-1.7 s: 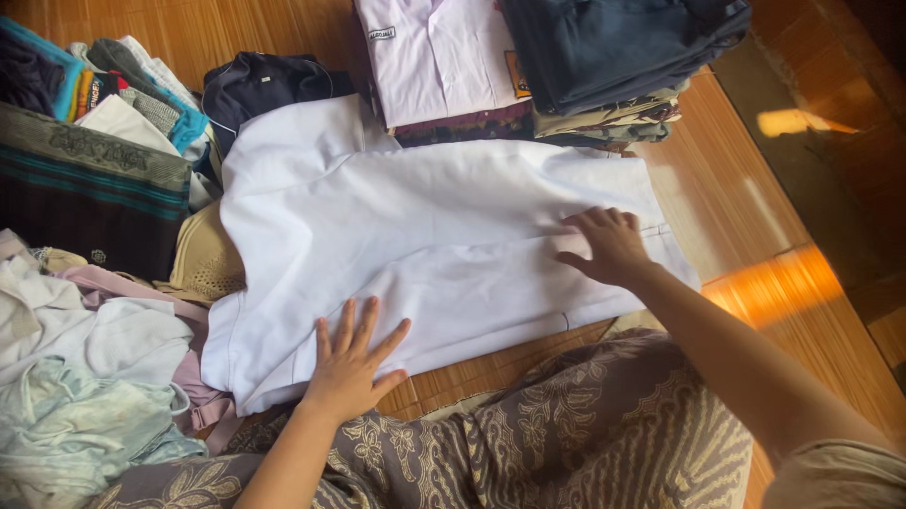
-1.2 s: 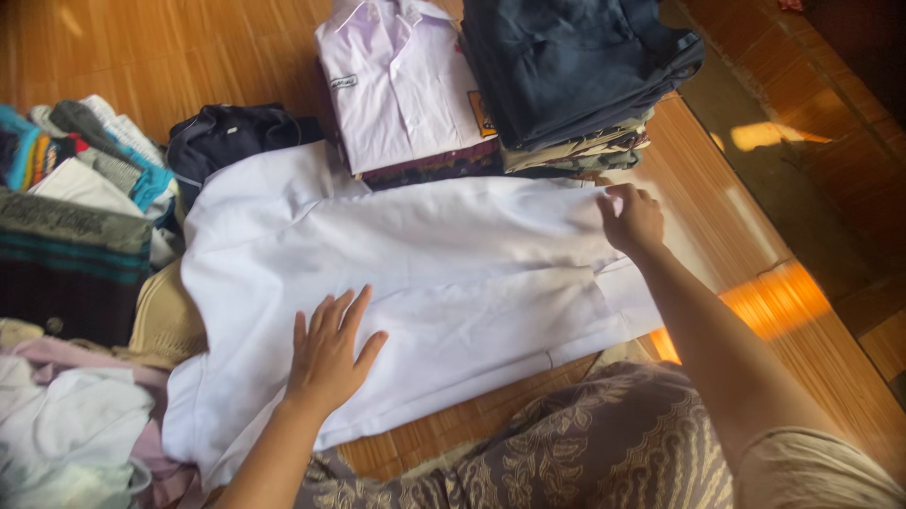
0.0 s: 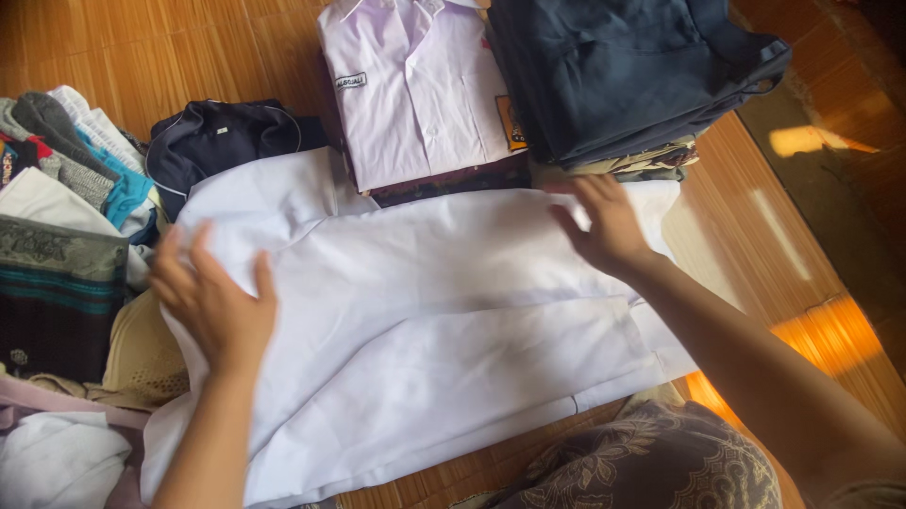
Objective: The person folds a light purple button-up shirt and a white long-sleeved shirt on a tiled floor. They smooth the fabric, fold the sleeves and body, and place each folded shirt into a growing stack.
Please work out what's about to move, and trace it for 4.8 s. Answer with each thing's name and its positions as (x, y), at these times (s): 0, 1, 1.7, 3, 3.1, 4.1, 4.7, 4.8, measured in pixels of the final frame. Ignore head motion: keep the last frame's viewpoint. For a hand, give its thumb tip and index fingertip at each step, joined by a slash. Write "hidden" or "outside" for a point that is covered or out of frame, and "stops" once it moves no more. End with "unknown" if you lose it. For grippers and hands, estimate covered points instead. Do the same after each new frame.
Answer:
white long-sleeved shirt: (411, 318) (378, 334) (413, 346) (433, 353) (435, 352) (404, 366) (413, 363) (415, 364)
left hand: (268, 262)/(214, 236) (149, 263)/(158, 244) (202, 336)/(209, 297) (269, 433)/(224, 381) (277, 434)/(226, 376) (180, 343)/(184, 330) (276, 398)/(244, 380) (283, 395)/(246, 369)
right hand: (556, 209)/(557, 193) (666, 221)/(668, 193) (645, 251)/(640, 240) (687, 313)/(676, 296) (678, 318)/(670, 297) (666, 315)/(652, 298) (639, 318)/(642, 306) (642, 316)/(644, 301)

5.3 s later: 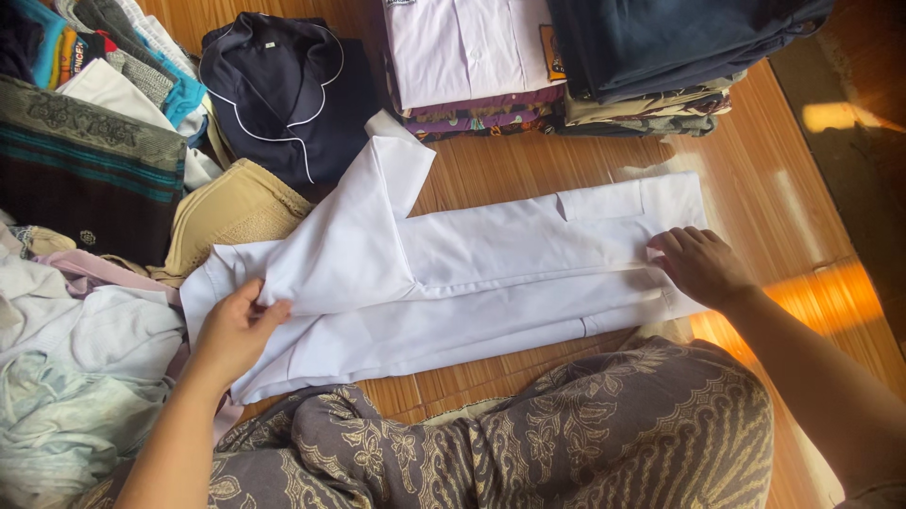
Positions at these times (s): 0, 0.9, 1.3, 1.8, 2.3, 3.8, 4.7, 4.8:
white long-sleeved shirt: (439, 283) (425, 295) (414, 289) (433, 288) (441, 297) (451, 291) (445, 275) (432, 282)
left hand: (290, 307)/(282, 295) (289, 300)/(287, 302) (301, 310)/(293, 297) (300, 310)/(293, 298) (298, 315)/(293, 311) (464, 274)/(434, 230) (472, 293)/(440, 236) (527, 315)/(506, 247)
right hand: (653, 263)/(655, 246) (396, 216)/(380, 217) (415, 241)/(391, 244) (474, 242)/(433, 237) (616, 253)/(607, 225) (456, 285)/(452, 233) (662, 236)/(706, 220) (658, 228)/(696, 212)

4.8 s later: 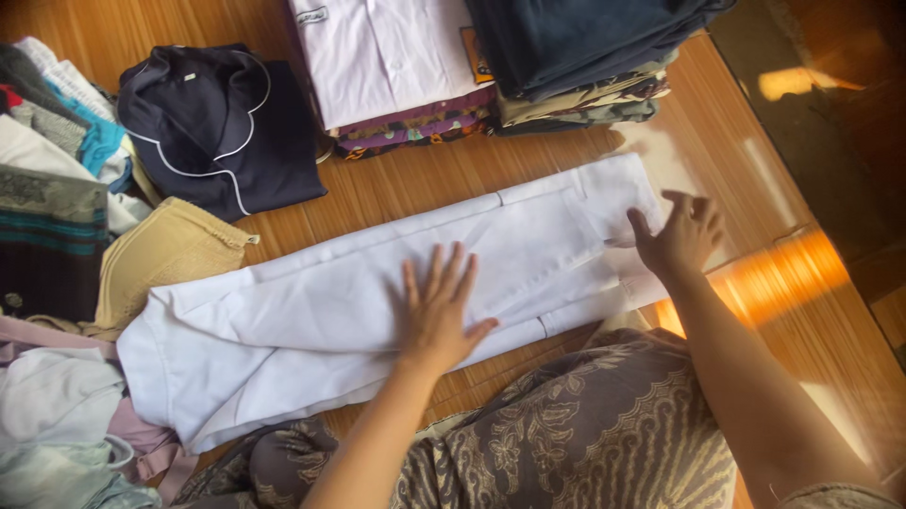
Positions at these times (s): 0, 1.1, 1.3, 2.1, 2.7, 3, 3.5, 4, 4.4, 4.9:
white long-sleeved shirt: (396, 294) (410, 291) (412, 294) (409, 305) (409, 303) (415, 302) (361, 320) (364, 316) (357, 322) (362, 324)
left hand: (491, 320)/(463, 254) (345, 317)/(306, 271) (323, 311)/(277, 273) (605, 312)/(578, 258) (613, 317)/(586, 266) (588, 270)/(567, 231) (416, 280)/(469, 279) (431, 279)/(454, 276) (420, 281)/(453, 276) (434, 303)/(413, 255)
right hand: (626, 217)/(663, 197) (617, 242)/(658, 222) (623, 242)/(684, 218) (647, 222)/(650, 236) (627, 223)/(657, 209) (647, 203)/(635, 213) (451, 307)/(453, 280) (492, 296)/(490, 264) (468, 271)/(469, 269) (508, 266)/(539, 228)

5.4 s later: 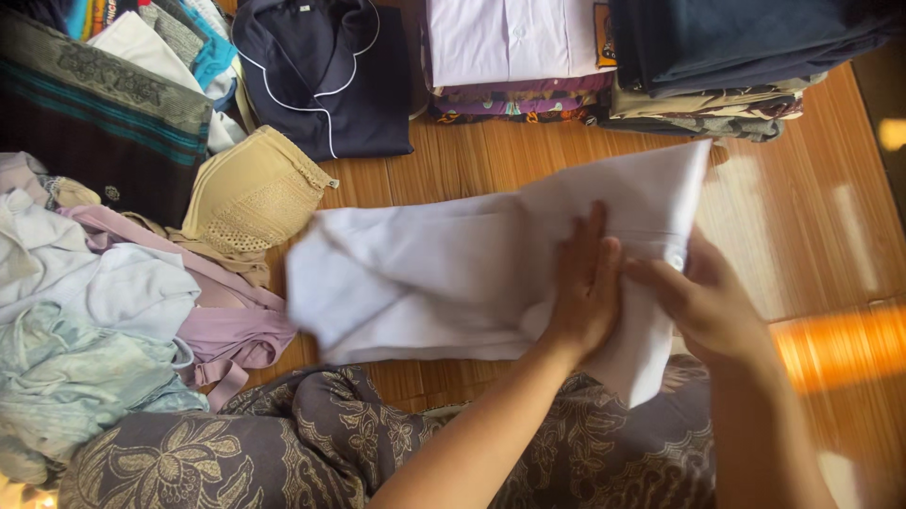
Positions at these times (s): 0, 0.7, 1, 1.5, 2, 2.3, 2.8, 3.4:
white long-sleeved shirt: (503, 271) (529, 273) (537, 269) (534, 265) (533, 267) (527, 263) (526, 262) (496, 259)
left hand: (603, 247)/(590, 212) (481, 240)/(514, 237) (468, 253)/(443, 229) (472, 232)/(444, 208) (482, 229)/(450, 182) (529, 237)/(507, 186) (549, 266)/(528, 213) (399, 209)/(433, 195)
right hand: (630, 269)/(624, 229) (504, 271)/(532, 217) (472, 283)/(494, 226) (600, 180)/(597, 174) (601, 198)/(617, 169) (549, 246)/(585, 196) (591, 252)/(617, 241) (523, 368)/(476, 317)

